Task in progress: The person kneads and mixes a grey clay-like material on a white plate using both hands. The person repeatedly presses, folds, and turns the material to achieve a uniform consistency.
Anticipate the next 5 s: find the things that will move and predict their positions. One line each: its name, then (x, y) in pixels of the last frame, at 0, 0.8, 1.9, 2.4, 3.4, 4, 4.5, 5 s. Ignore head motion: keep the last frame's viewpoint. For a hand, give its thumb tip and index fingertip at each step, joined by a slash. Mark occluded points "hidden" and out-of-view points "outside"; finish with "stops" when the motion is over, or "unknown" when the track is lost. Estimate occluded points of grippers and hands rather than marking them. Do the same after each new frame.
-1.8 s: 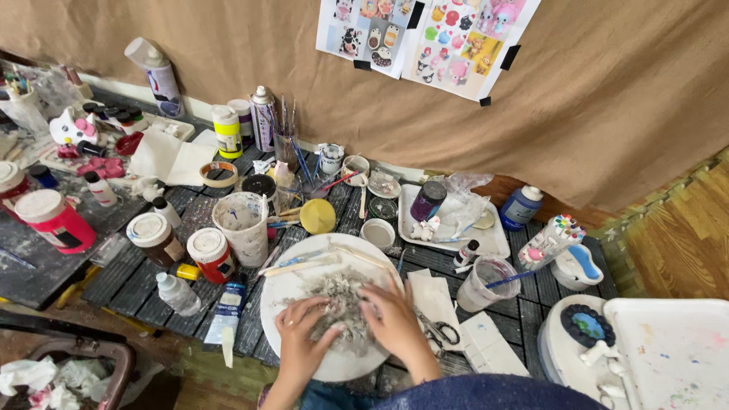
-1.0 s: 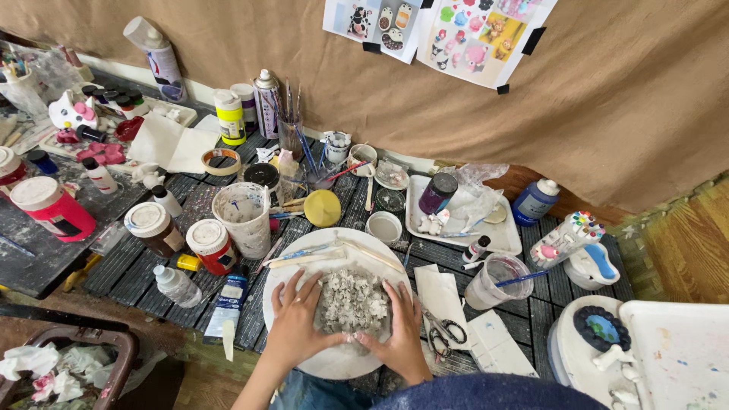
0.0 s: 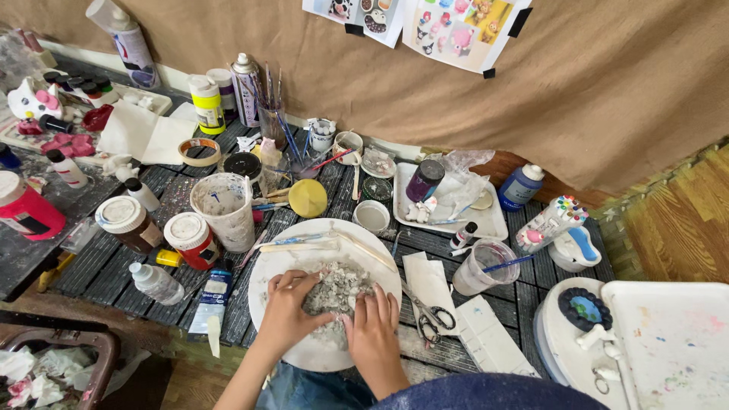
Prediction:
left hand: (333, 321)/(323, 274) (330, 287)/(320, 273) (351, 317)/(340, 293) (350, 310)/(345, 304) (343, 308)/(339, 292) (340, 316)/(331, 302) (336, 310)/(325, 291) (327, 315)/(325, 301)
right hand: (344, 320)/(359, 299) (394, 298)/(395, 292) (357, 311)/(358, 295) (358, 306)/(360, 288) (368, 293)/(368, 283) (359, 306)/(364, 279) (353, 301)/(355, 290) (351, 312)/(367, 281)

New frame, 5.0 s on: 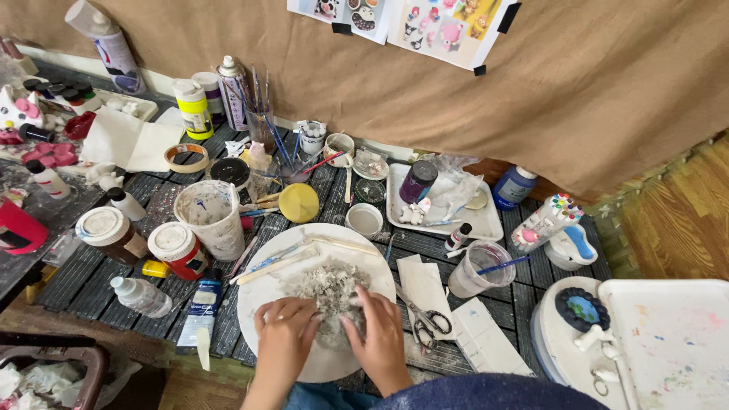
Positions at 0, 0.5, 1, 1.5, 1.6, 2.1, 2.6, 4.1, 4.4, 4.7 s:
left hand: (317, 322)/(316, 307) (321, 321)/(310, 295) (312, 308)/(307, 297) (336, 326)/(322, 293) (333, 321)/(317, 296) (322, 333)/(310, 312) (323, 331)/(315, 311) (339, 309)/(339, 296) (340, 314)/(335, 297) (334, 311)/(333, 296)
right hand: (342, 318)/(358, 286) (331, 309)/(332, 290) (343, 298)/(336, 290) (351, 305)/(363, 289) (355, 301)/(361, 294) (366, 301)/(368, 292) (335, 310)/(340, 288) (354, 305)/(355, 293) stops

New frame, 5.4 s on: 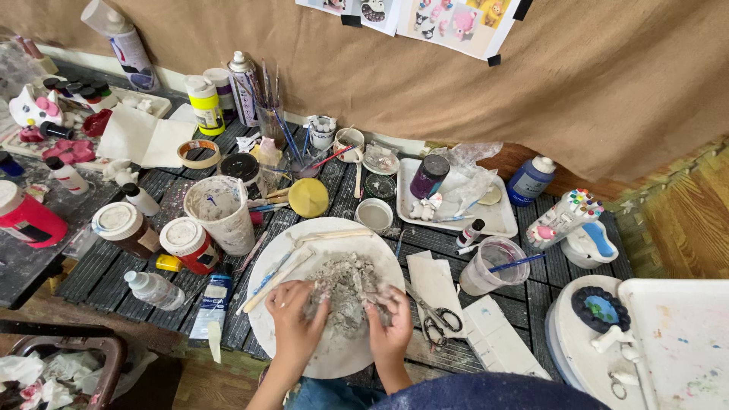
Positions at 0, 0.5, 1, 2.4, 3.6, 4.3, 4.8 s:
left hand: (326, 301)/(315, 286) (319, 299)/(315, 283) (329, 300)/(320, 279) (317, 317)/(305, 295) (327, 333)/(310, 296) (331, 318)/(321, 267) (326, 305)/(321, 270)
right hand: (369, 302)/(382, 287) (359, 304)/(365, 292) (361, 295)/(375, 272) (348, 319)/(361, 294) (340, 337)/(347, 299) (352, 316)/(362, 256) (351, 300)/(359, 261)

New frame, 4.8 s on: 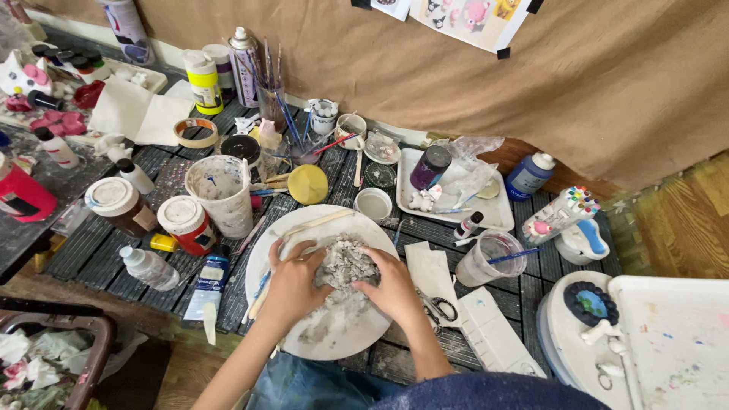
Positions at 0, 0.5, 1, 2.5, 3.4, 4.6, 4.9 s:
grey crumbly clay: (344, 266) (343, 264) (337, 267) (347, 282) stops
left hand: (329, 290)/(324, 254) (326, 278)/(325, 254) (321, 291)/(309, 243) (333, 277)/(330, 255) (335, 289)/(332, 257) (316, 309)/(301, 263) (323, 294)/(301, 247)
right hand: (353, 285)/(362, 246) (359, 278)/(363, 249) (371, 280)/(382, 250) (368, 263)/(365, 254) (351, 278)/(354, 258) (373, 295)/(381, 275) (375, 289)/(381, 272)

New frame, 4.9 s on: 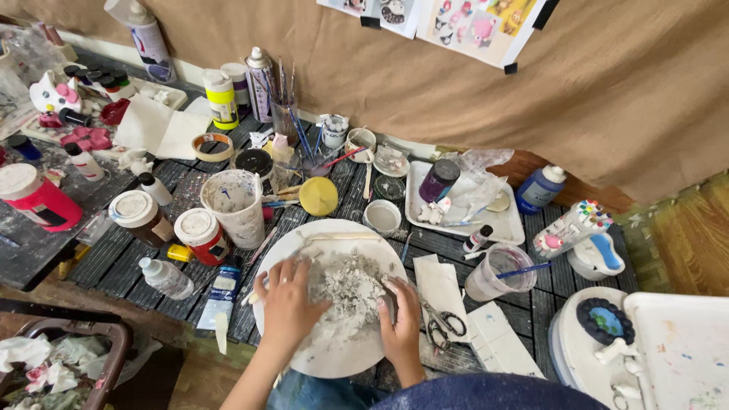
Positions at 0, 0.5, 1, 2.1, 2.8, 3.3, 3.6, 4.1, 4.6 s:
left hand: (329, 304)/(308, 257) (312, 326)/(304, 308) (323, 321)/(300, 297) (319, 318)/(302, 300) (318, 319)/(299, 302) (320, 322)/(300, 302) (318, 319)/(300, 301) (315, 316)/(295, 293) (326, 325)/(303, 306)
right hand: (382, 300)/(387, 283) (392, 275)/(395, 255) (382, 285)/(395, 264) (381, 291)/(387, 280) (393, 296)/(399, 273) (371, 291)/(382, 275) (372, 281)/(382, 277) (362, 326)/(391, 289) (372, 295)/(380, 277)

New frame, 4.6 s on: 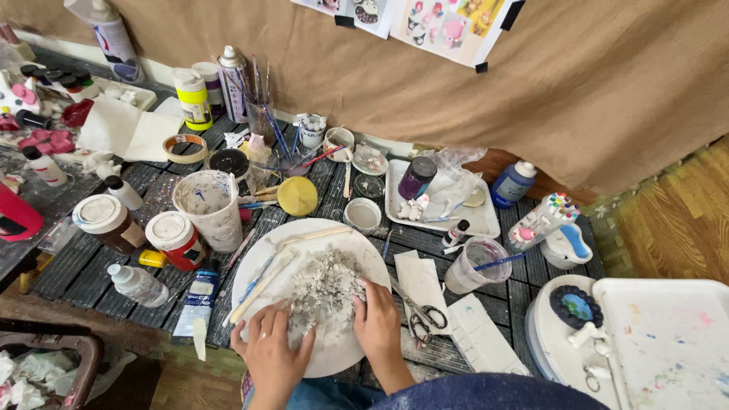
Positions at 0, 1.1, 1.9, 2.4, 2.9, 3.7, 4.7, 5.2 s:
left hand: (310, 330)/(287, 311) (317, 340)/(288, 312) (297, 341)/(280, 310) (278, 333)/(260, 308) (279, 335)/(262, 311) stops
right hand: (357, 298)/(364, 279) (345, 299)/(362, 278) (359, 305)/(364, 288) (378, 331)/(392, 307) (334, 312)/(356, 286) (359, 286)/(362, 279) (349, 329)/(349, 306) (369, 338)/(362, 321)

